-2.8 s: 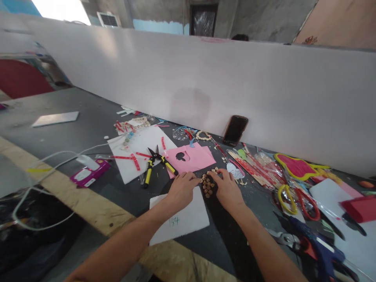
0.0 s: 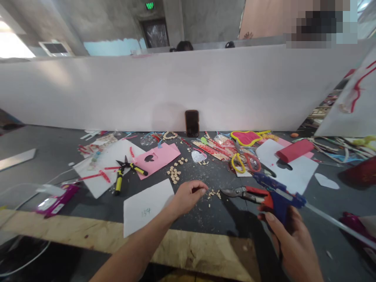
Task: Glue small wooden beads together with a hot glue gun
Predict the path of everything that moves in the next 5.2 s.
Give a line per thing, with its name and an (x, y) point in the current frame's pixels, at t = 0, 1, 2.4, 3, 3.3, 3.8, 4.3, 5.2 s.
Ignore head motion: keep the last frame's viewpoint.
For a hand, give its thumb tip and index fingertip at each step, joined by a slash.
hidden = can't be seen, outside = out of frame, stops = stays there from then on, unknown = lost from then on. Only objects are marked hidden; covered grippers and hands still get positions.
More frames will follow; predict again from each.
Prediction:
blue hot glue gun: (281, 197) (231, 205) (230, 204) (258, 194) (263, 190) (262, 188) (255, 188) (255, 188)
right hand: (267, 206)/(268, 200) (231, 215)/(225, 213) (232, 215)/(226, 216) (263, 203)/(256, 205) (269, 189)/(267, 204) (264, 198)/(268, 201) (218, 194)/(220, 198) (210, 193)/(209, 198)

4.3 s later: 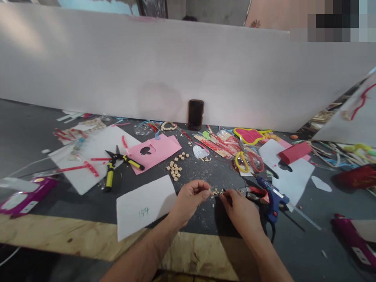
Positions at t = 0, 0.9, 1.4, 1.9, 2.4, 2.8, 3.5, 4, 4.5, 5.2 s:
blue hot glue gun: (274, 198) (274, 198) (274, 198) (274, 198) (274, 198) (274, 198) (273, 197) (290, 209) (258, 220) (250, 220)
small glued wooden bead cluster: (210, 190) (216, 196) (215, 196) (215, 198) (215, 197) (208, 189) (203, 191) hidden hidden hidden
left hand: (213, 190)/(211, 189) (219, 197)/(216, 195) (217, 198)/(216, 197) (217, 199)/(217, 197) (217, 197)/(216, 196) (209, 190)/(210, 189) (201, 190)/(206, 189) (216, 207)/(217, 207) (213, 193)/(214, 193) (217, 196)/(215, 192)
right hand: (224, 195)/(225, 199) (220, 196)/(216, 200) (219, 196)/(216, 199) (218, 196)/(216, 201) (218, 197)/(216, 200) (231, 200)/(228, 195) (265, 207)/(276, 203) (277, 224)/(278, 215) (251, 231)/(242, 228) (243, 230)/(236, 230)

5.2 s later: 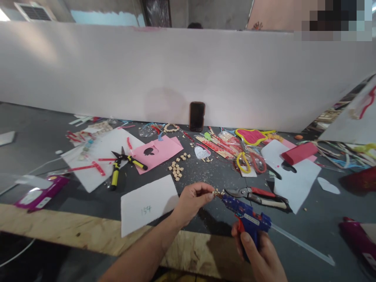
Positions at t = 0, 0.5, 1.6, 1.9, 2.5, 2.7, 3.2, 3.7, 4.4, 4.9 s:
blue hot glue gun: (248, 218) (248, 218) (249, 219) (248, 218) (273, 202) (272, 198) (268, 202) stops
small glued wooden bead cluster: hidden hidden hidden hidden (203, 191) (203, 191) (203, 191) (208, 194) (217, 197) (216, 198)
small wooden bead: (214, 193) (213, 193) (214, 193) (213, 192) (204, 180) (203, 181) (200, 178) (202, 180) (215, 197) (215, 198)
left hand: (216, 195)/(215, 191) (216, 194)/(213, 191) (216, 194)/(214, 192) (216, 193)/(214, 191) (205, 182)/(204, 181) (204, 182)/(204, 181) (200, 179)/(200, 177) (202, 181)/(202, 179) (214, 198)/(216, 195) (214, 198)/(216, 195)
right hand: (242, 229)/(236, 230) (241, 229)/(235, 230) (242, 230)/(236, 229) (240, 231)/(235, 231) (273, 203)/(268, 212) (275, 207)/(281, 221) (206, 193)/(207, 192) (210, 191)/(208, 191) (221, 200)/(218, 198) (220, 200)/(217, 198)

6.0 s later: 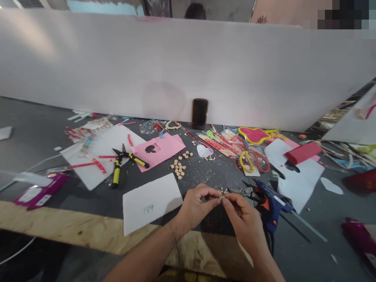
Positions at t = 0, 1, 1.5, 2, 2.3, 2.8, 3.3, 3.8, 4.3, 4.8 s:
blue hot glue gun: (274, 203) (275, 203) (293, 212) (283, 214) (270, 213) (254, 214) (245, 210) stops
small glued wooden bead cluster: (222, 198) (207, 192) stops
small wooden bead: hidden hidden hidden hidden (220, 189) (214, 190) stops
left hand: (220, 199)/(221, 197) (199, 188)/(208, 189) (220, 194)/(220, 194) (223, 189)/(222, 194) (218, 188)/(220, 189) (211, 187)/(213, 187) (212, 191)/(212, 188) (211, 190)/(211, 188) (213, 191)/(213, 188) (213, 193)/(211, 188)
right hand: (224, 200)/(221, 200) (266, 213)/(276, 213) (286, 223)/(282, 216) (276, 228)/(274, 221) (265, 227)/(263, 219) (251, 226)/(245, 220) (243, 223)/(238, 218) (244, 221)/(239, 221) stops

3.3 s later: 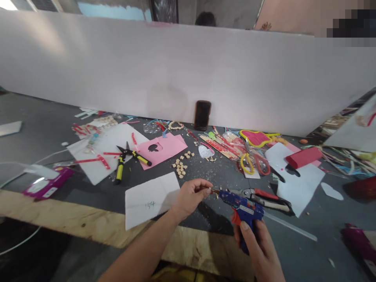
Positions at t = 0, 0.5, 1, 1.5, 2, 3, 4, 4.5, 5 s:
blue hot glue gun: (244, 209) (246, 210) (246, 209) (246, 210) (246, 211) (268, 200) stops
small glued wooden bead cluster: (207, 192) (207, 192) (207, 192) (207, 192) (207, 192) (207, 192) (210, 189) (217, 194) (216, 197)
small wooden bead: (211, 189) (211, 188) (212, 188) (212, 190) (211, 190) (207, 185) (207, 186) (215, 193) (215, 196)
left hand: (212, 190)/(213, 188) (211, 189)/(211, 188) (214, 190)/(213, 188) (214, 192)/(211, 188) (213, 191)/(211, 189) (206, 186)/(206, 185) (206, 186)/(207, 185) (212, 194)/(215, 194) (212, 196)/(217, 197)
right hand: (241, 222)/(237, 218) (243, 220)/(237, 220) (241, 220)/(236, 220) (244, 220)/(238, 221) (243, 221)/(239, 220) (278, 207)/(275, 211) (212, 189)/(209, 190) (219, 196)/(217, 195) (218, 199)/(216, 196)

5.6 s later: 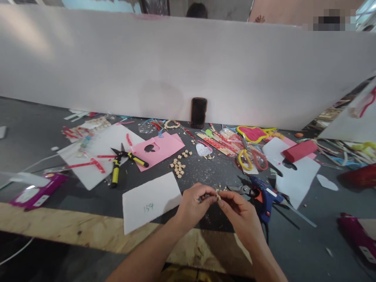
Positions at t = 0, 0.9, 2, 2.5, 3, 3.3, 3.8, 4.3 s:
blue hot glue gun: (267, 196) (267, 196) (267, 196) (269, 197) (273, 201) (257, 209) (249, 210) (249, 209)
small glued wooden bead cluster: (219, 197) (218, 199) (223, 205) stops
left hand: (214, 197)/(218, 197) (214, 197)/(218, 199) (214, 196)/(216, 195) (219, 195)/(217, 198) (217, 195)/(216, 197) (216, 191)/(215, 188) stops
right hand: (219, 200)/(217, 195) (220, 201)/(218, 198) (238, 212)/(233, 202) (261, 210)/(270, 207) (269, 212)/(267, 206) (255, 220)/(251, 212) (249, 219)/(244, 215) (249, 219)/(244, 217)

